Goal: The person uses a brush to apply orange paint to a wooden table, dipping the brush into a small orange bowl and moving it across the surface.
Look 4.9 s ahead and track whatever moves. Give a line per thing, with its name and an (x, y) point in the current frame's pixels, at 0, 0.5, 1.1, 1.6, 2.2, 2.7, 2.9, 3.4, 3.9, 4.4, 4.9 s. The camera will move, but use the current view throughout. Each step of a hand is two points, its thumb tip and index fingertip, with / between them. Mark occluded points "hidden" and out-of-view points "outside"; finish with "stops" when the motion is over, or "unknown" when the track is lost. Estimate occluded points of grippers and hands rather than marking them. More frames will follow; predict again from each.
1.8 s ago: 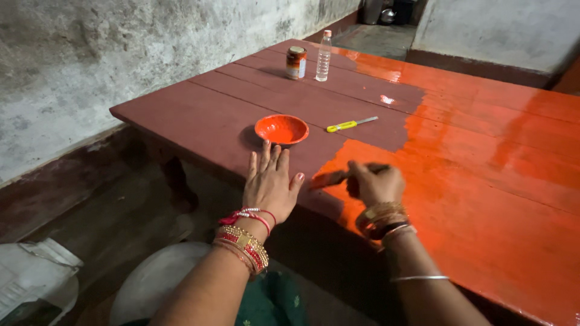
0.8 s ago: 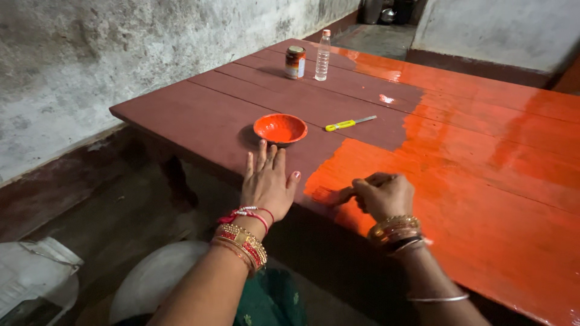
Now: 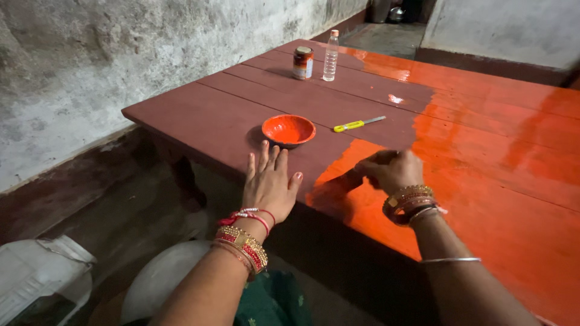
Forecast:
paintbrush with dark handle: (353, 177) (323, 195) (342, 184) (378, 205) (369, 195) (342, 193) (377, 199) (330, 115) (309, 120) (351, 129) (354, 172)
left hand: (298, 174)/(282, 148) (290, 173)/(279, 149) (287, 176)/(275, 151) (291, 174)/(279, 149) (289, 175)/(278, 150) (291, 174)/(280, 150) (290, 174)/(280, 150) (283, 174)/(273, 146) (277, 172)/(267, 149) (287, 172)/(278, 149) (290, 176)/(281, 152)
right hand: (362, 165)/(366, 167) (317, 202)/(314, 198) (345, 173)/(346, 181) (384, 194)/(383, 198) (367, 192)/(375, 195) (346, 188)/(351, 190) (385, 188)/(387, 192) (330, 109)/(338, 109) (308, 115)/(314, 115) (362, 120)/(362, 125) (357, 165)/(363, 166)

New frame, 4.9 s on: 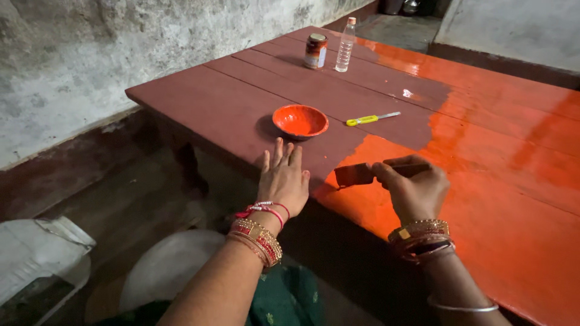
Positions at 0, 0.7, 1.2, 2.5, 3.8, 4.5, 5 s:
paintbrush with dark handle: (376, 172) (381, 164) (392, 169) (341, 185) (357, 170) (346, 144) (351, 153)
left hand: (306, 172)/(297, 146) (307, 172)/(298, 147) (306, 175)/(303, 151) (283, 174)/(278, 154) (290, 162)/(284, 138) (281, 164)/(274, 142) (281, 165)/(274, 144)
right hand: (380, 165)/(385, 166) (389, 154)/(393, 157) (399, 158)/(402, 161) (346, 177)/(351, 178) (372, 151)/(383, 150) (349, 127)/(352, 127) (354, 135)/(361, 142)

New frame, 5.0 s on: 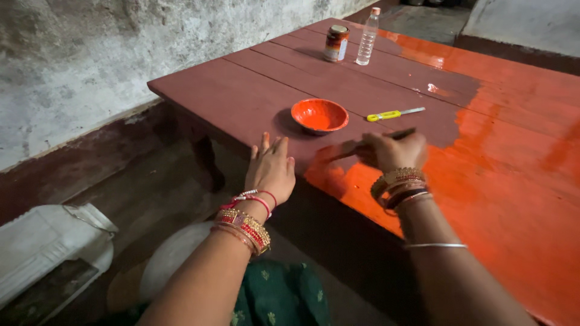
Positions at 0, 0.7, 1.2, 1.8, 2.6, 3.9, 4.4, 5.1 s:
paintbrush with dark handle: (362, 147) (378, 151) (384, 170) (405, 184) (383, 200) (425, 174) (500, 165) (480, 151)
left hand: (291, 159)/(284, 137) (301, 156)/(294, 136) (295, 155)/(287, 135) (313, 162)/(307, 140) (325, 160)/(319, 134) (348, 161)/(344, 136) (343, 158)/(338, 135) (333, 153)/(329, 133)
right hand: (366, 129)/(373, 136) (384, 133)/(402, 138) (391, 156)/(404, 151) (418, 170)/(431, 175) (391, 188)/(406, 195) (439, 158)/(452, 167) (517, 154)/(527, 165) (493, 138)/(507, 147)

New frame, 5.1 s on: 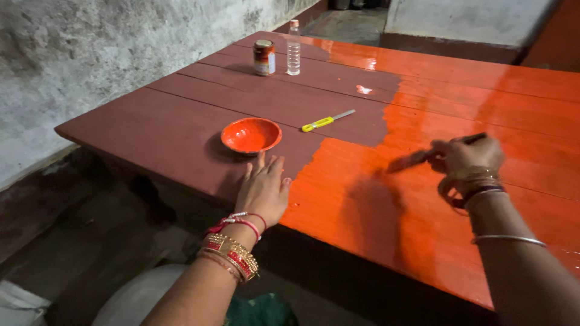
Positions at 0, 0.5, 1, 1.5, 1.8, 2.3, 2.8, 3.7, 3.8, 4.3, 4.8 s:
paintbrush with dark handle: (430, 154) (337, 112) (287, 131) (283, 130) (296, 128) (303, 143) (324, 135) (320, 154) (305, 165) (329, 159) (339, 169)
left hand: (287, 180)/(280, 159) (264, 178)/(252, 152) (250, 157)/(232, 131) (251, 153)/(230, 129) (265, 164)/(230, 128) (265, 164)/(227, 127) (248, 157)/(238, 125) (250, 164)/(232, 132) (253, 167)/(235, 132) (253, 171)/(236, 136) (256, 171)/(239, 136)
right hand: (438, 140)/(452, 147) (341, 102)/(347, 102) (283, 130)/(287, 121) (278, 125)/(284, 123) (297, 117)/(298, 122) (312, 131)/(307, 137) (335, 124)/(331, 131) (322, 142)/(323, 149) (309, 152)/(310, 158) (330, 144)/(332, 150) (343, 158)/(346, 160)

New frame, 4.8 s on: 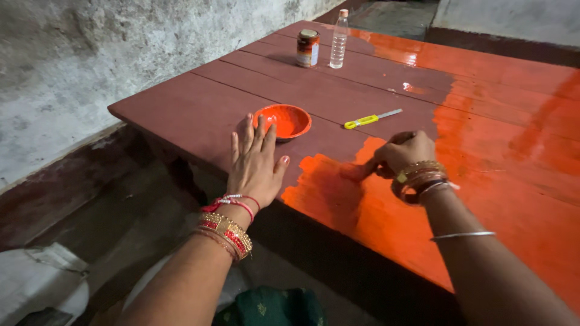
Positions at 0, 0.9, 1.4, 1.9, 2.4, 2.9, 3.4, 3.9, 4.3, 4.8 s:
paintbrush with dark handle: (373, 164) (349, 146) (350, 173) (321, 175) (301, 165) (324, 186) (306, 163) (310, 184) (350, 173) (294, 179)
left hand: (285, 159)/(271, 121) (283, 158)/(266, 121) (274, 160)/(259, 124) (268, 161)/(252, 126) (264, 162)/(250, 127) (262, 162)/(247, 128) (256, 160)/(241, 127) (257, 162)/(241, 130) (259, 160)/(244, 127) (253, 161)/(239, 130)
right hand: (379, 152)/(381, 154) (360, 141)/(352, 136) (359, 152)/(351, 155) (328, 172)/(322, 171) (307, 168)/(303, 162) (328, 195)/(319, 185) (317, 149)/(322, 151) (308, 178)/(320, 179) (351, 163)/(359, 161) (294, 172)/(302, 174)

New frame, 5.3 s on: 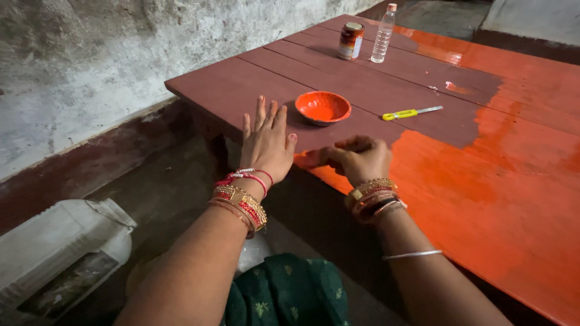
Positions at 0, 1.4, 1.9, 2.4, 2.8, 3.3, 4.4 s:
paintbrush with dark handle: (330, 155) (405, 163) (386, 142) (411, 116) (416, 132) (348, 95) (402, 109)
left hand: (292, 136)/(281, 107) (321, 133)/(310, 102) (326, 131)/(318, 102) (325, 131)/(316, 102) (313, 128)/(304, 100) (306, 127)/(301, 101) (334, 131)/(335, 109)
right hand: (330, 148)/(338, 149) (415, 152)/(415, 157) (392, 133)/(395, 138) (415, 100)/(419, 104) (427, 119)/(431, 122) (345, 90)/(351, 90) (405, 102)/(407, 109)

